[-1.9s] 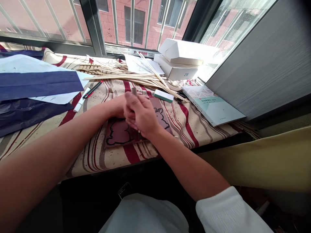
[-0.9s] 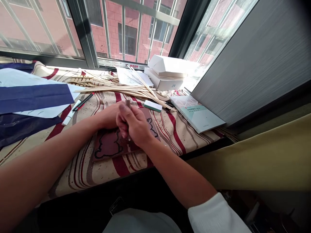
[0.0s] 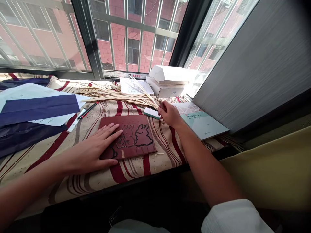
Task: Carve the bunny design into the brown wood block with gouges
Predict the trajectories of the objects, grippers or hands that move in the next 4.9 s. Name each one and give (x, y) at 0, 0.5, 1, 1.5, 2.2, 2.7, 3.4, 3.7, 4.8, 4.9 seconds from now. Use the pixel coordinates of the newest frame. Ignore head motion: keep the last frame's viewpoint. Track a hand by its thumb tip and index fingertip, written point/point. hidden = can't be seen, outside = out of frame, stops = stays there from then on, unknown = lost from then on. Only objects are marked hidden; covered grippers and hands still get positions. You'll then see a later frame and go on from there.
brown wood block with bunny design: (126, 136) (126, 136) (123, 132) (124, 133) (126, 127) (127, 119) (126, 124) stops
gouge with round wooden handle: (161, 110) (159, 126) stops
slim metal carving gouge: hidden hidden (152, 129) (152, 129) (152, 129) (154, 132) (135, 140) (132, 145) stops
left hand: (117, 160)/(122, 130) (121, 153)/(125, 130) (127, 121)/(129, 114) (125, 121)/(127, 114) (122, 146)/(121, 126) (120, 133)/(117, 118) (124, 120)/(127, 115) (130, 121)/(133, 114) stops
right hand: (159, 108)/(159, 109) (148, 106)/(149, 104) (152, 112)/(151, 111) (160, 115)/(155, 114) (157, 129)/(154, 131) (156, 134)/(152, 135) (145, 153)/(136, 140) (142, 164)/(132, 150) (139, 169)/(129, 151) (140, 169)/(129, 150)

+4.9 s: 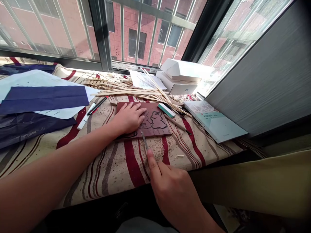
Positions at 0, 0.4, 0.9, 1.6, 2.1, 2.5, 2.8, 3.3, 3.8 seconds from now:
brown wood block with bunny design: (143, 120) (143, 120) (141, 121) (141, 121) (137, 129) stops
gouge with round wooden handle: (178, 125) (178, 125) (178, 125) (184, 109) (142, 104) stops
slim metal carving gouge: (146, 144) (145, 141) (176, 121) (177, 134) hidden hidden hidden hidden hidden
left hand: (144, 116)/(145, 109) (142, 115)/(144, 109) (138, 113)/(138, 108) (140, 115)/(140, 108) (139, 115)/(139, 116) (136, 116)/(135, 119) (137, 115)/(136, 117) stops
right hand: (161, 170)/(147, 149) (162, 162)/(149, 145) (177, 122)/(174, 122) (184, 116)/(185, 114) (133, 80)/(134, 99) (129, 91)/(134, 98) (132, 93)/(136, 95) (129, 95)/(135, 96) (133, 94)/(137, 98)

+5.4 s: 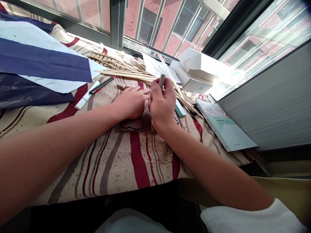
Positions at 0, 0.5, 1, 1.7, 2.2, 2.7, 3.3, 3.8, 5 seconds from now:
left hand: (145, 103)/(150, 97) (143, 104)/(147, 99) (144, 104)/(143, 105) (143, 103)/(145, 99) stops

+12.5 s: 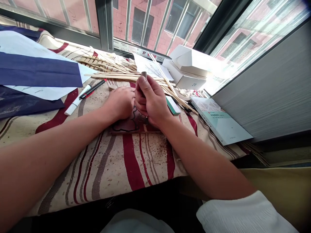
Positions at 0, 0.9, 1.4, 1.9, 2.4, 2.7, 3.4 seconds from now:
gouge with round wooden handle: (145, 93) (128, 95) (135, 94) (149, 95) (141, 91) (129, 95) (141, 94)
right hand: (133, 70)/(140, 88) (114, 77)/(124, 96) (120, 76)/(132, 92) (136, 78)/(141, 92) (129, 71)/(135, 90) (115, 71)/(126, 96) (135, 66)/(141, 93)

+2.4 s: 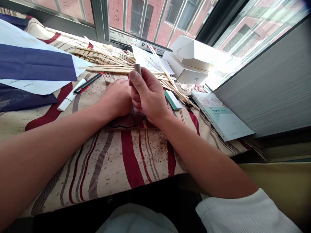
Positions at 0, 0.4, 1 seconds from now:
gouge with round wooden handle: (139, 84) (127, 88) (140, 88)
right hand: (126, 61)/(133, 83) (109, 60)/(123, 89) (132, 56)/(140, 87)

